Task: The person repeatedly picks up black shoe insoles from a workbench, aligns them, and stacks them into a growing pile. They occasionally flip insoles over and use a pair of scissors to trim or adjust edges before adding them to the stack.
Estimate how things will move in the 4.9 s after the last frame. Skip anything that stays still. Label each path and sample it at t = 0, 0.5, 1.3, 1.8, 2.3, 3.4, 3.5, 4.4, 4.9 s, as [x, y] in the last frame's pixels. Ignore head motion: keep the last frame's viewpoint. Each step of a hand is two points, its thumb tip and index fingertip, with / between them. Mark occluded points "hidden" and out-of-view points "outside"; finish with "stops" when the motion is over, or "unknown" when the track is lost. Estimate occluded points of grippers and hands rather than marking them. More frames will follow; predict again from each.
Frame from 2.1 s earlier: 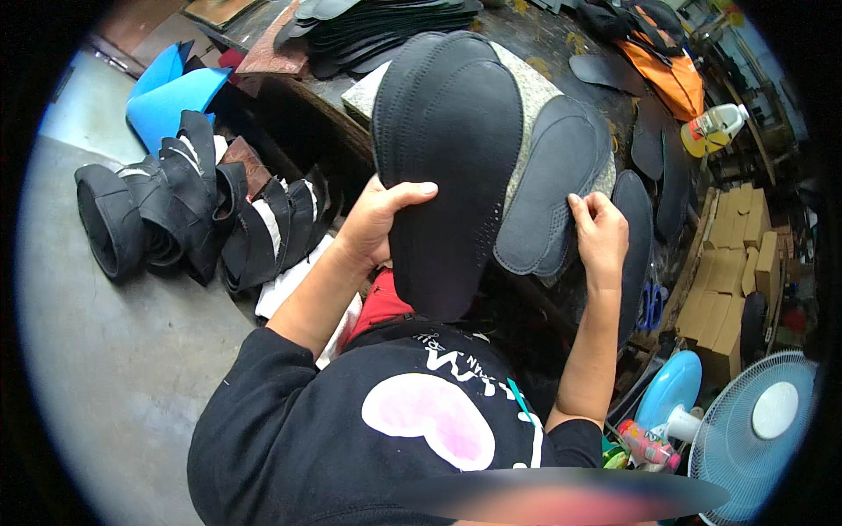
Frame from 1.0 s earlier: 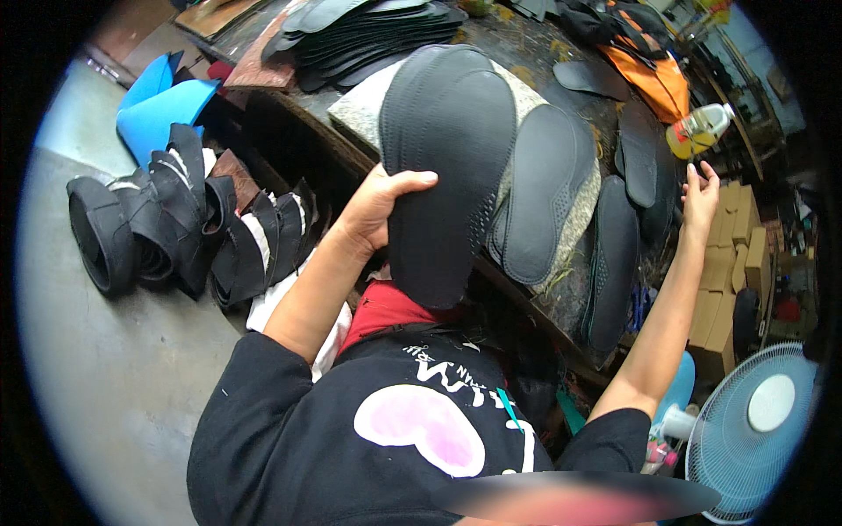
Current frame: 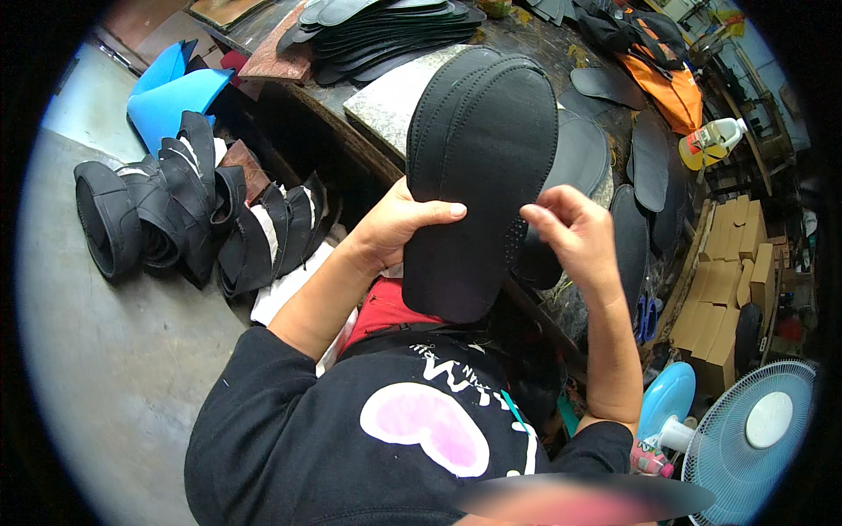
bunch of black insoles: [467, 181] [453, 180] [450, 175] [462, 184] [447, 169] [452, 174] [460, 177] [561, 214] [547, 162]
black insole: [487, 191] [525, 210] [679, 182] [661, 174] stops
black insole: hidden hidden [447, 184] [466, 193] [525, 183] [550, 190] [553, 195] hidden hidden
left hand: [459, 205]/[470, 177] [462, 204]/[475, 181] [443, 192]/[464, 180] [444, 190]/[463, 172] [450, 172]/[467, 161] [452, 173]/[459, 161] [464, 170]/[464, 143] [557, 195]/[536, 154] [501, 159]/[523, 104]
right hand: [538, 203]/[544, 212] [549, 214]/[556, 228] [697, 175]/[695, 178] [659, 181]/[668, 171] [560, 191]/[565, 200] [580, 182]/[585, 199] [581, 188]/[592, 205] [571, 198]/[600, 166] [571, 204]/[607, 133]

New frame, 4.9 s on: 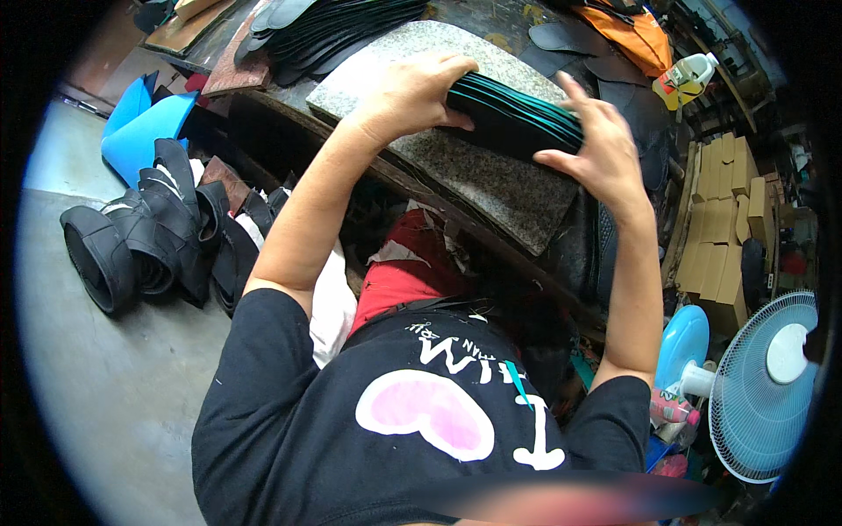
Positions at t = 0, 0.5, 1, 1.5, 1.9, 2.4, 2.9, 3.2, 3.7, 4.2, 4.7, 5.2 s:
bunch of black insoles: [513, 116] [519, 118] [544, 48] [586, 66] [604, 79] [435, 74] [426, 62] stops
stack of black insoles: [603, 243] [603, 243] [603, 243] [603, 243] [603, 243] [603, 243] [603, 243] [617, 220] [609, 239] [624, 97] [624, 91] [495, 113]
left hand: [468, 122]/[480, 65] [471, 121]/[489, 61] [538, 106]/[489, 41] [566, 118]/[529, 56] [561, 135]/[541, 68] [425, 68]/[412, 59] [509, 107]/[509, 74] [611, 230]/[581, 210] [585, 244]/[572, 218] [567, 149]/[559, 76] [566, 155]/[549, 87] [491, 124]/[457, 110]
right hand: [547, 156]/[570, 78] [550, 152]/[573, 85] [524, 120]/[548, 77] [565, 131]/[575, 83] [576, 125]/[586, 87] [633, 197]/[646, 165] [618, 244]/[639, 229] [615, 233]/[647, 214] [623, 249]/[648, 205] [568, 166]/[595, 129] [565, 161]/[578, 129] [536, 164]/[559, 140]

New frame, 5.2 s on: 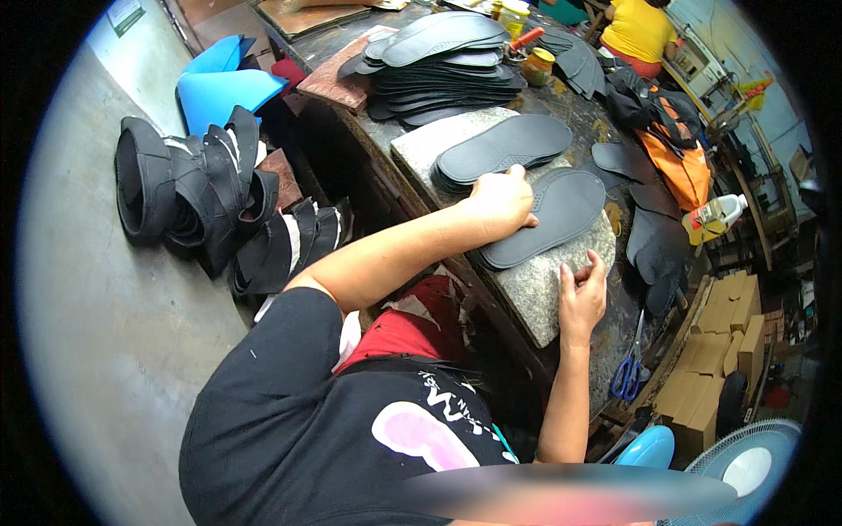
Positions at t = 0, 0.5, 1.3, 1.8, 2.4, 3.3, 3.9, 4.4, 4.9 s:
stack of black insoles: [546, 217] [529, 223] stops
bunch of black insoles: [441, 37] [452, 34] [472, 30] [627, 269] [575, 310] [536, 249] [368, 167] [420, 168] [376, 164]
black insole: hidden hidden hidden hidden [588, 327] [569, 333] [522, 135] [550, 130] hidden
black insole: hidden hidden hidden hidden hidden hidden [405, 175] [470, 209] [515, 140]
left hand: [538, 224]/[513, 202] [435, 65]/[414, 19] [445, 44]/[433, 13] [556, 297]/[598, 223] [547, 337]/[559, 324] [511, 311]/[520, 282] [373, 212]/[369, 163] [430, 228]/[441, 193] [377, 211]/[393, 185]
right hand: [562, 269]/[588, 253] [569, 273]/[591, 257] [571, 270]/[591, 255] [622, 312]/[616, 275] [587, 332]/[602, 317] [584, 347]/[593, 344] [543, 138]/[555, 141] [529, 160]/[534, 165] [552, 138]/[573, 145]

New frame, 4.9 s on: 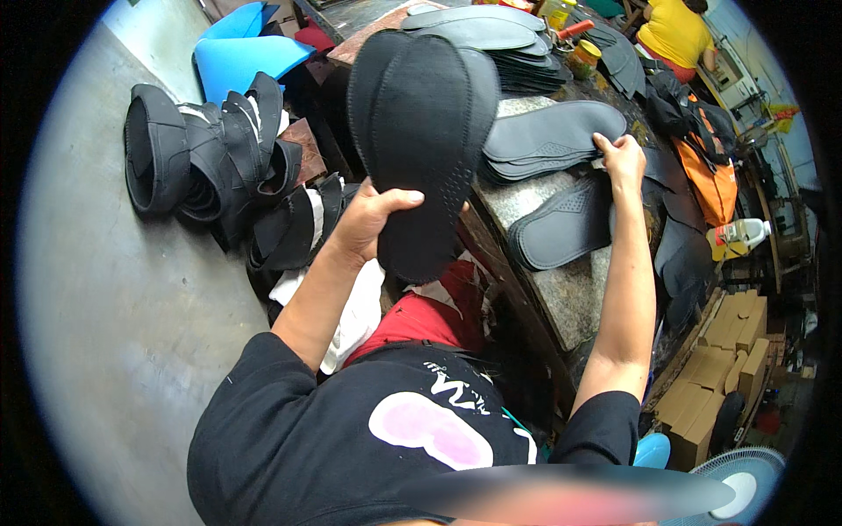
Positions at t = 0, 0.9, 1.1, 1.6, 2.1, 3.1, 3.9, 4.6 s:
bunch of black insoles: [421, 147] [442, 162] [439, 164] [474, 181] [521, 200] [489, 201] [447, 178] [525, 232]
black insole: [555, 131] [586, 128] [586, 128] [586, 128] [586, 128] [586, 128] hidden hidden
black insole: [421, 155] [486, 177] [490, 184] [602, 282] [595, 306] stops
black insole: hidden hidden hidden [484, 195] [525, 215] [498, 202] [560, 128] [562, 129]
left hand: [416, 198]/[434, 169] [454, 206]/[463, 180] [446, 203]/[461, 178] [453, 214]/[466, 186] [489, 238]/[499, 202] [487, 237]/[497, 207] [440, 204]/[448, 174] [493, 247]/[503, 205]
right hand: [595, 136]/[614, 146] [529, 138]/[535, 124] [534, 140]/[540, 125] [649, 256]/[652, 246] [581, 241]/[585, 213] [538, 170]/[547, 167] [607, 137]/[630, 145] [559, 236]/[562, 223]

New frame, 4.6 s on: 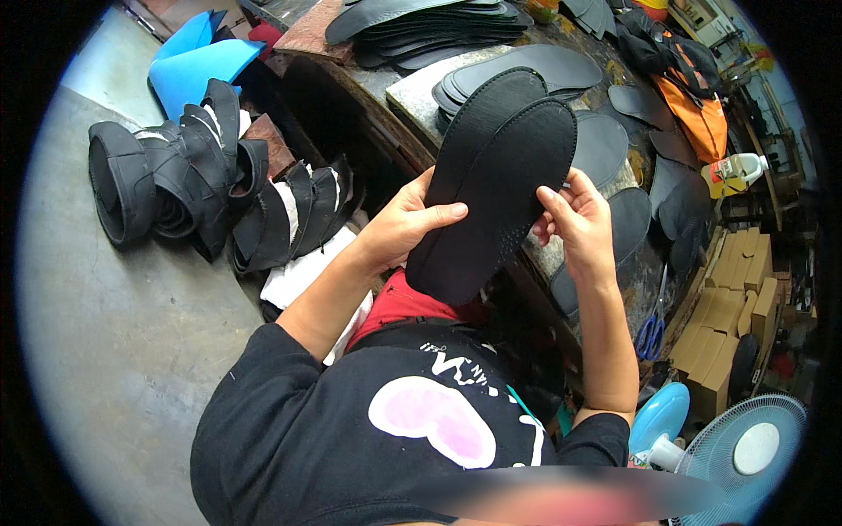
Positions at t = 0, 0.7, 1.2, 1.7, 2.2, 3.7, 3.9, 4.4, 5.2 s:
bunch of black insoles: [493, 187] [551, 259] [609, 272] [658, 293] [675, 275] [676, 194] stops
black insole: [612, 237] [612, 237] [612, 237] [612, 237] [616, 249] [682, 151] [589, 21] [523, 84] [523, 84]
left hand: [466, 208]/[472, 162] [514, 274]/[528, 230] [566, 278]/[583, 222] [577, 284]/[602, 263] [576, 283]/[591, 265] [582, 128]/[633, 96] [501, 53]/[553, 51] [521, 111]/[514, 43] [398, 28]/outside
right hand: [539, 186]/[541, 172] [589, 252]/[588, 240] [610, 293]/[615, 268] [667, 310]/[675, 292] [684, 291]/[691, 277] [668, 251]/[673, 238] [663, 247]/[665, 230] stops

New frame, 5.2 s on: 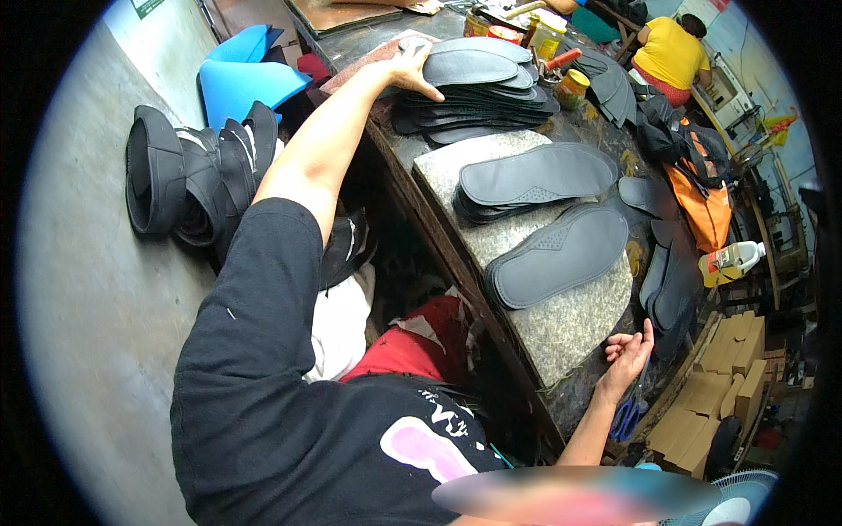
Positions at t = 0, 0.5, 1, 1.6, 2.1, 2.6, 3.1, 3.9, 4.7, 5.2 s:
thick bunch of black insoles: [467, 68] [484, 67] [487, 70] [486, 67] [498, 85] [722, 352] [618, 353] [584, 358] [433, 214] [435, 217]
black insole: hidden hidden hidden hidden hidden hidden [622, 357] [592, 384] [611, 281] [553, 169]
left hand: [436, 96]/[432, 43] [449, 97]/[461, 51] [447, 98]/[463, 48] [446, 87]/[460, 46] [491, 104]/[492, 29] [604, 383]/[655, 294] [591, 349]/[589, 351] [558, 380]/[572, 361] [399, 253]/[414, 211] [401, 268]/[416, 217]
right hand: [643, 333]/[647, 319] [642, 333]/[647, 320] [640, 332]/[646, 319] [641, 328]/[645, 316] [632, 332]/[645, 316] [658, 379]/[690, 357] [593, 369]/[614, 344] [590, 399]/[608, 389] [640, 301]/[649, 284] [589, 215]/[591, 211]

